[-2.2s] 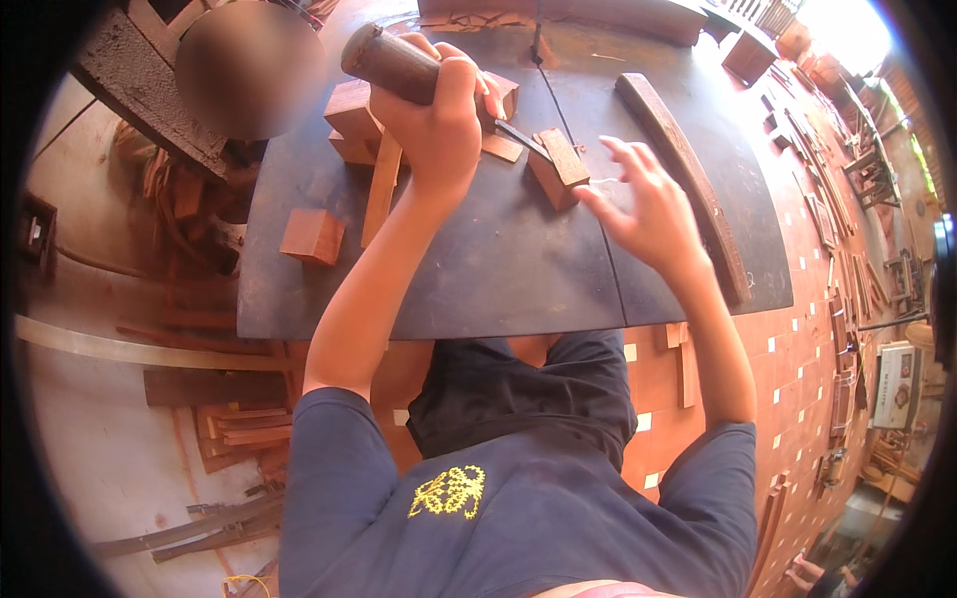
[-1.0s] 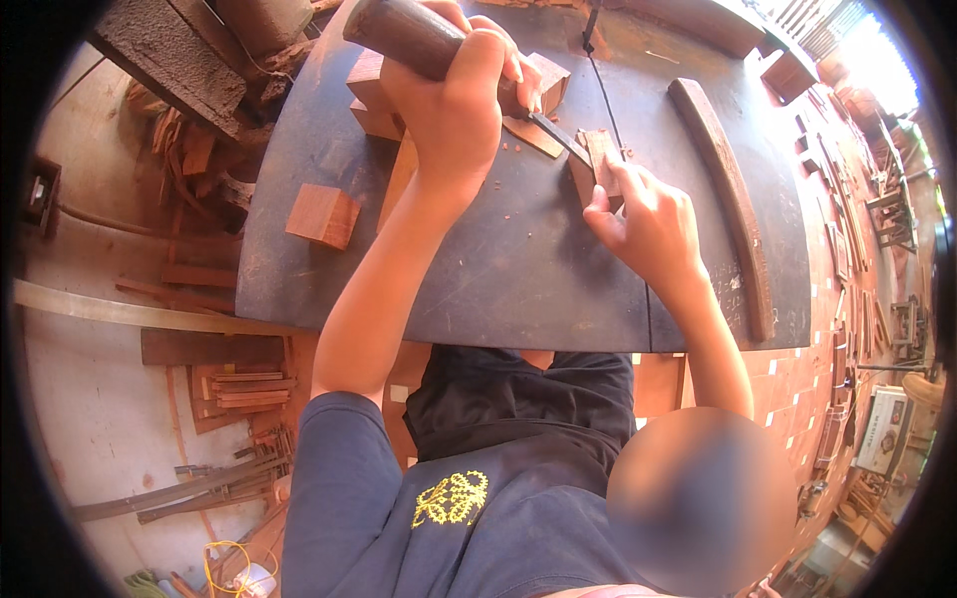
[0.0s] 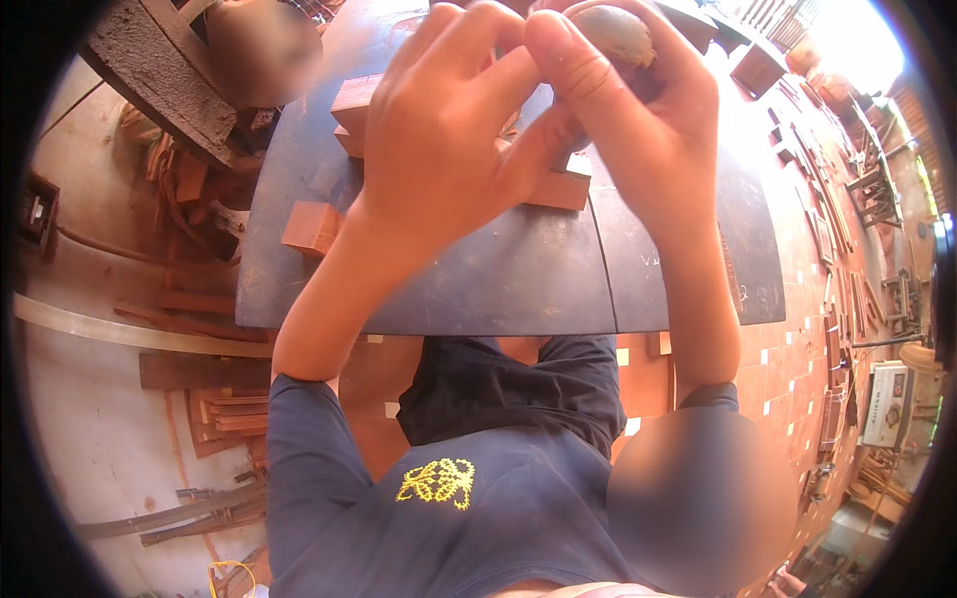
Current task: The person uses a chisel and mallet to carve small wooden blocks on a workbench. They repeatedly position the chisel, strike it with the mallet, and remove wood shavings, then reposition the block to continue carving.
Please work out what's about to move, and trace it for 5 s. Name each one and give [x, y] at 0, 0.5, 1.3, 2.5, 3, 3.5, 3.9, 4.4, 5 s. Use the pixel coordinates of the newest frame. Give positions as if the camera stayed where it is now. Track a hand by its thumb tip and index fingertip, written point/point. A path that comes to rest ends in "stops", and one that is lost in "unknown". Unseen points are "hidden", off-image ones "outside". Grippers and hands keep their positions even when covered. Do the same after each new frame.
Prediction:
chisel with dark wooden handle: [586, 105] [637, 217] [640, 170] [669, 211] [671, 177] [665, 184] [660, 190] [680, 207] [657, 129]
left hand: [577, 100]/[548, 56] [592, 173]/[591, 171] [591, 165]/[589, 171] [599, 166]/[614, 173] [600, 158]/[616, 151] [600, 158]/[613, 160] [634, 166]/[648, 165] [661, 220]/[685, 167] [544, 191]/[570, 126]
right hand: [529, 72]/[543, 41] [760, 260]/[749, 252] [794, 136]/[778, 136] [817, 263]/[806, 240] [828, 177]/[812, 158] unknown

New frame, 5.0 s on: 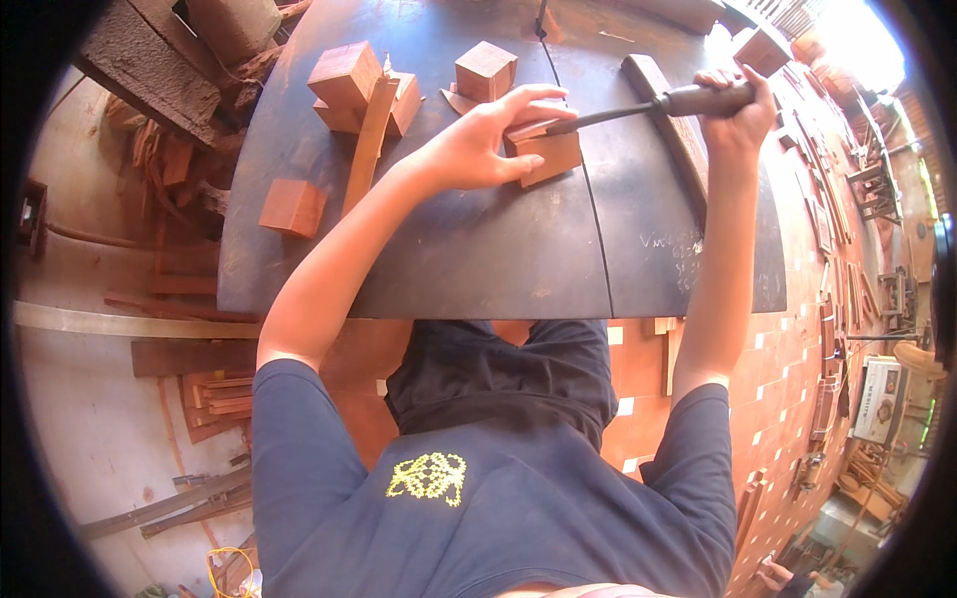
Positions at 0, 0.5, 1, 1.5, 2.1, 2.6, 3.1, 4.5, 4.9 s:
chisel with dark wooden handle: [661, 105] [665, 126] [688, 141] [688, 139] [722, 147] [717, 143] [710, 142] [706, 149] [699, 151]
left hand: [537, 165]/[567, 97] [533, 163]/[555, 89] [542, 194]/[576, 117] [547, 207]/[579, 139] [555, 216]/[590, 141] [541, 200]/[584, 129] [531, 186]/[563, 106] [554, 191]/[547, 97] [558, 208]/[564, 105]
right hand: [749, 73]/[742, 78] [753, 101]/[745, 107] [789, 114]/[781, 118] [763, 102]/[755, 107] [794, 119]/[789, 130] [789, 115]/[785, 126] [792, 115]/[786, 125] [793, 117]/[785, 133] [802, 123]/[789, 137]

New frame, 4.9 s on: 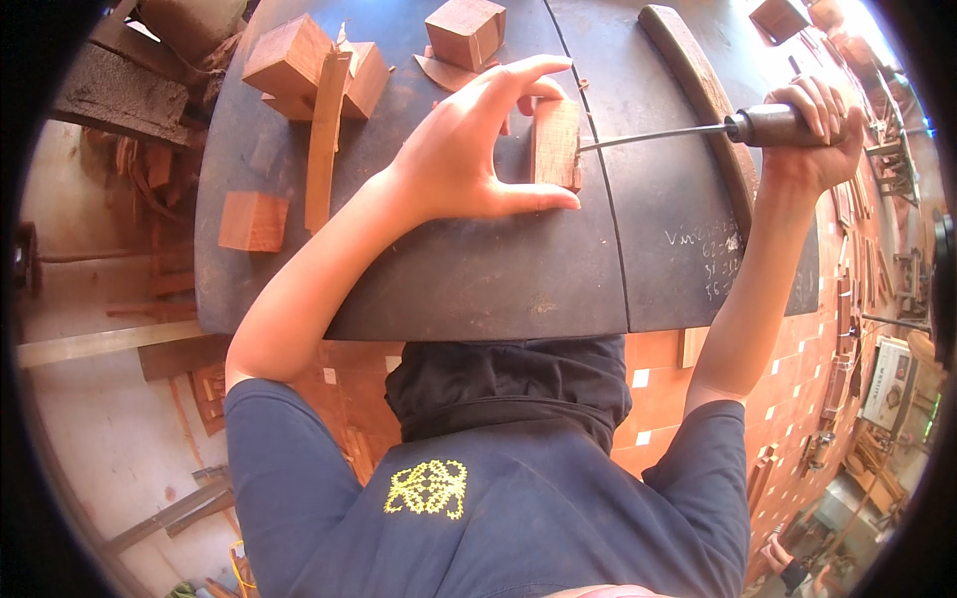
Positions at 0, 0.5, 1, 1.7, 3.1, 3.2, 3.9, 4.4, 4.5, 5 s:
chisel with dark wooden handle: [736, 127] [751, 156] [760, 157] [756, 181] [726, 182] [733, 184] [755, 110] [762, 97] [762, 95] [766, 130]
small split wooden block: [555, 147] [579, 156] [584, 158] [585, 168] [559, 198] stops
long dark wooden mallet stick: [722, 129] [722, 129] [722, 129] [722, 129] [707, 117] [709, 113] [816, 262] [894, 433] [880, 479] [917, 344]
left hand: [565, 199]/[568, 68] [555, 206]/[583, 118] [566, 209]/[587, 131] [578, 223]/[577, 152] [829, 221]/[809, 174] [828, 237]/[809, 186] [834, 174]/[800, 127] [836, 181]/[811, 148] [837, 185]/[811, 152] [842, 215]/[821, 183]
right hand: [858, 112]/[843, 125] [889, 156]/[876, 164] [893, 158]/[882, 171] unknown

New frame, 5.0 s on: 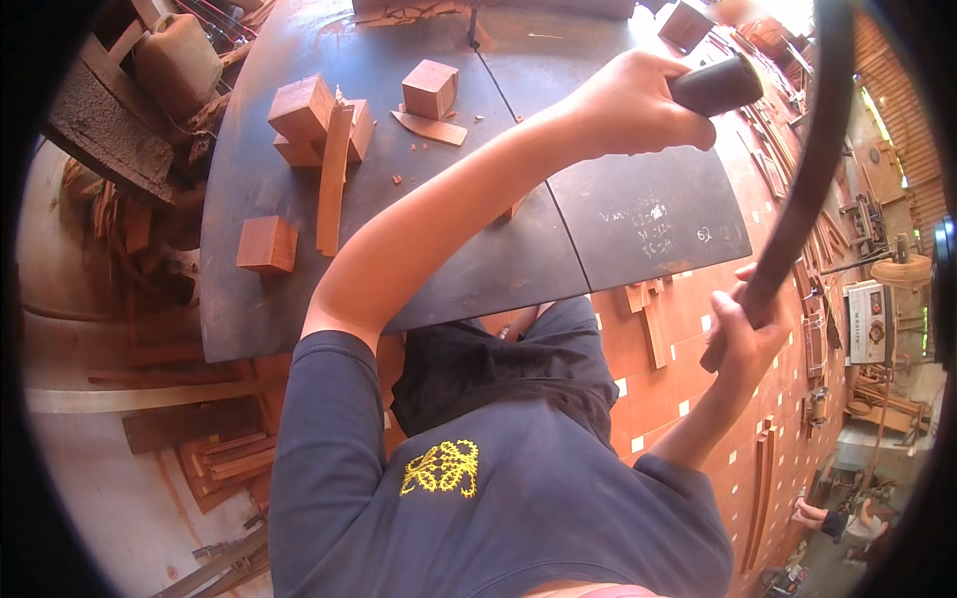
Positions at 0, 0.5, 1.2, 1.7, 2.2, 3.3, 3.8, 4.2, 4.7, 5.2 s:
chisel with dark wooden handle: [643, 111] [648, 128] [640, 109] [636, 104] [630, 97] [636, 103] [644, 115] [634, 108] [564, 90] [560, 83]
small split wooden block: [511, 208] [511, 208] [511, 208] [511, 208] [511, 208] [511, 208] [511, 208] [511, 208] [503, 170] [505, 166]
long dark wooden mallet stick: [808, 194] [793, 178] [828, 314] [823, 306] [822, 298] [821, 284] [823, 253] [828, 210] [679, 150] [670, 146]
left hand: [708, 142]/[692, 131] [708, 161]/[698, 138] [703, 138]/[696, 124] [705, 130]/[696, 120] [698, 122]/[692, 111] [702, 128]/[693, 119] [713, 150]/[699, 132] [701, 138]/[691, 128] [681, 38]/[662, 39] outside/[641, 14]
right hand: [720, 292]/[737, 274] [724, 302]/[738, 286] [733, 301]/[758, 290] [725, 302]/[744, 291] [732, 282]/[760, 267] [729, 288]/[749, 279] [728, 291]/[745, 275] [725, 274]/[738, 270] [682, 227]/[702, 228] [641, 101]/[666, 109]

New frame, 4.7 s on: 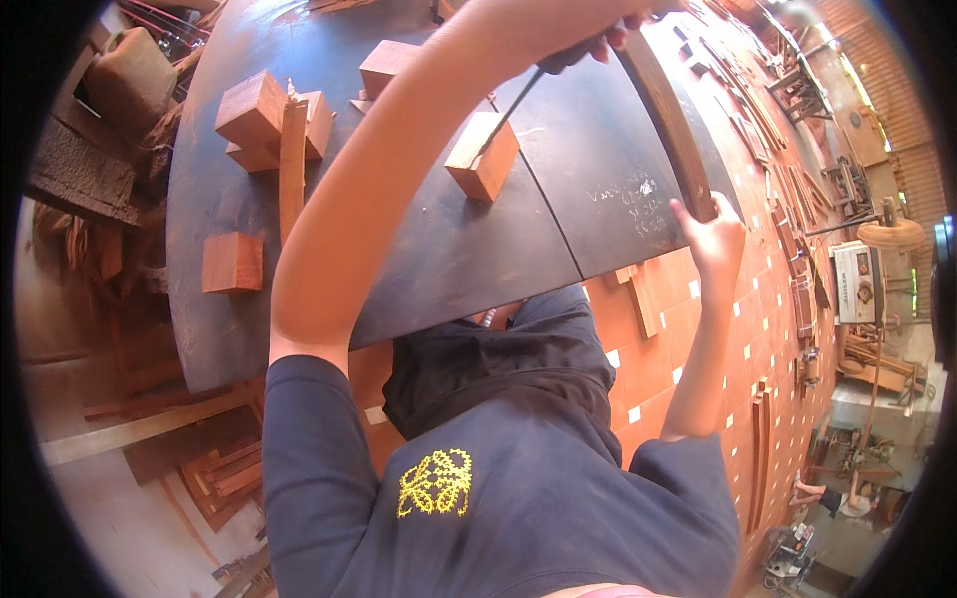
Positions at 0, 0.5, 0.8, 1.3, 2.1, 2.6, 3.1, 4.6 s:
chisel with dark wooden handle: [549, 63] [545, 55] [530, 48] [573, 52] [594, 67] [600, 65] [618, 57] [577, 68]
small split wooden block: [483, 155] [479, 137] [490, 119] [575, 121] [538, 146] [531, 148] [529, 136] [458, 109]
long dark wooden mallet stick: [670, 123] [644, 89] stops
left hand: [684, 4]/[659, 6] outside outside outside [558, 185]/[528, 95] [534, 185]/[526, 97] [533, 173]/[527, 84] [485, 144]/[443, 42]
right hand: [676, 203]/[696, 203] [627, 72]/[653, 79] [571, 42]/[527, 46] [543, 71]/[542, 46] [588, 46]/[590, 15] [588, 48]/[596, 19] [614, 50]/[614, 21] [639, 33]/[623, 31]

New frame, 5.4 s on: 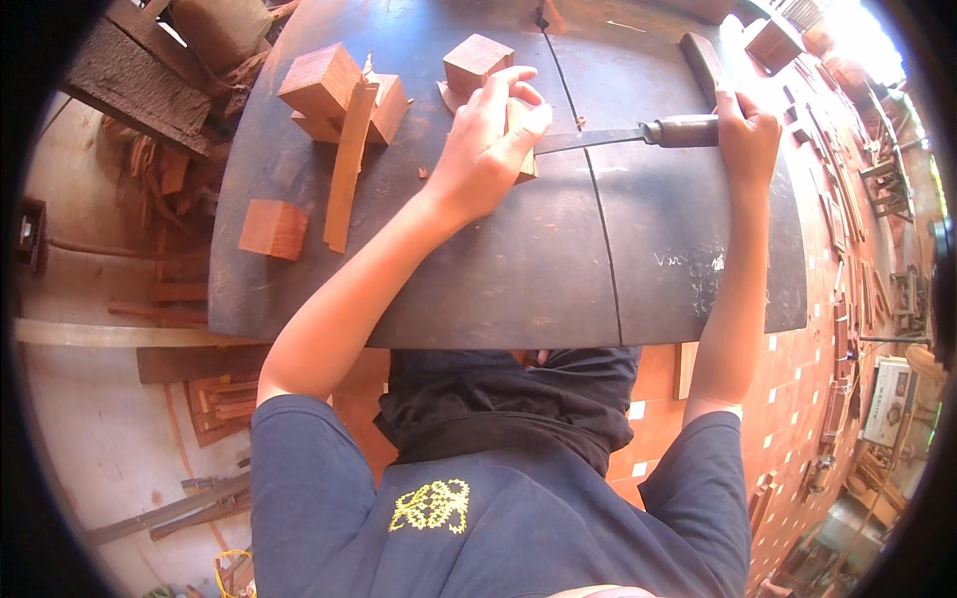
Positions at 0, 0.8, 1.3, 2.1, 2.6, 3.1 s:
chisel with dark wooden handle: [649, 133] [653, 136] [653, 138] [643, 139] [651, 154] [716, 136]
left hand: [537, 123]/[531, 78] [514, 148]/[521, 83] [507, 148]/[524, 89] [498, 145]/[521, 90] [474, 130]/[511, 83] [463, 111]/[494, 88]
right hand: [721, 84]/[721, 102] [715, 88]/[714, 114] [708, 88]/[708, 114] [685, 90]/[686, 116] [720, 82]/[714, 101] [826, 114]/[797, 108]

